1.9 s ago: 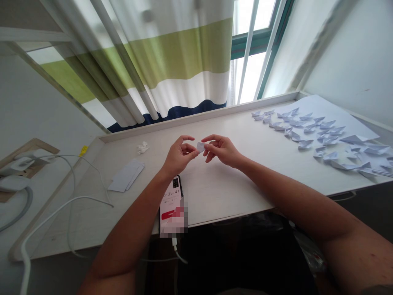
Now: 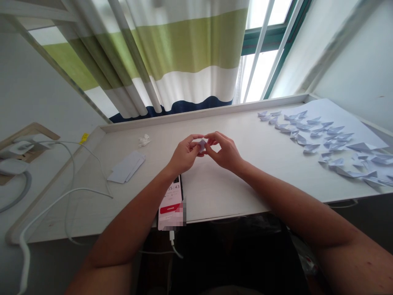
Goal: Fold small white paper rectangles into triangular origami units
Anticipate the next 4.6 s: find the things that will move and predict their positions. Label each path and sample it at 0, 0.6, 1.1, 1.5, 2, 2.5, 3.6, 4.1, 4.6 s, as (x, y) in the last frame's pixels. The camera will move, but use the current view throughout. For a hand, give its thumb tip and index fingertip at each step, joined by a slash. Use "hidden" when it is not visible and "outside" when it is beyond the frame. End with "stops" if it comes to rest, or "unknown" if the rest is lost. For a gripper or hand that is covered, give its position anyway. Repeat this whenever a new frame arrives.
left hand: (207, 144)/(206, 138) (202, 144)/(203, 139) (207, 148)/(198, 139) (210, 151)/(205, 143) (212, 154)/(207, 146) (211, 148)/(206, 146) (210, 149)/(206, 151) (207, 143)/(206, 145) (206, 143)/(208, 145)
right hand: (204, 144)/(203, 143) (205, 147)/(199, 147) (204, 145)/(203, 142) (200, 151)/(201, 148) (201, 151)/(205, 153) (202, 143)/(206, 149) (202, 145)/(205, 149) (202, 149)/(202, 143) (203, 147)/(205, 149)

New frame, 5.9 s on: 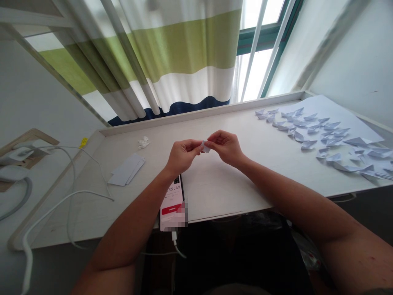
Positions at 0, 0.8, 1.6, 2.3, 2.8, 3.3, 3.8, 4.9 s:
small folded white paper: (205, 147) (205, 140) (201, 147) (204, 144) (204, 140) (203, 142) (203, 141) (204, 144)
right hand: (204, 145)/(209, 143) (203, 140)/(207, 143) (204, 152)/(199, 150) (205, 147)/(202, 147) (205, 144)/(205, 145) (204, 145)/(207, 143) stops

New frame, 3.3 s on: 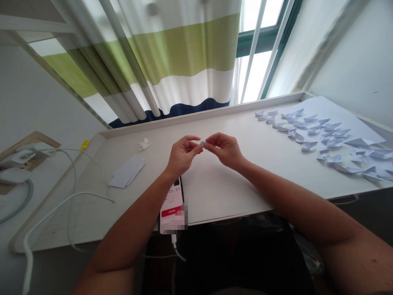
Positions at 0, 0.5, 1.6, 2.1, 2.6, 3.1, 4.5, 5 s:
small folded white paper: (203, 143) (203, 142) (204, 145) (204, 146) (207, 148) (206, 152) (203, 149) (201, 148)
left hand: (207, 146)/(202, 141) (206, 146)/(201, 147) (208, 146)/(203, 149) (207, 147)/(198, 147) (209, 154)/(207, 145) (209, 155)/(208, 146) (205, 145)/(201, 147) (209, 152)/(203, 146)
right hand: (203, 147)/(206, 144) (204, 144)/(207, 143) (204, 145)/(205, 142) (200, 145)/(206, 153) (203, 149)/(209, 155) (203, 148)/(209, 156) (204, 148)/(201, 150) (201, 149)/(203, 152)

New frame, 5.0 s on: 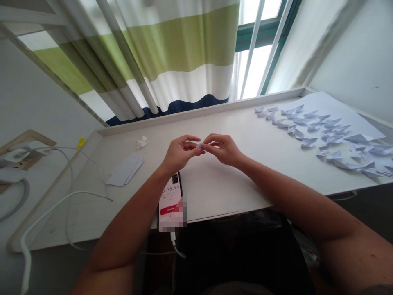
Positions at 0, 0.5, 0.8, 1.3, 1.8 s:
left hand: (207, 149)/(201, 143) (206, 145)/(203, 146) (205, 144)/(202, 143) (202, 140)/(198, 141) (205, 148)/(199, 146)
right hand: (199, 146)/(201, 149) (200, 143)/(205, 149) (201, 142)/(204, 148) (205, 134)/(208, 140) (206, 135)/(206, 136)

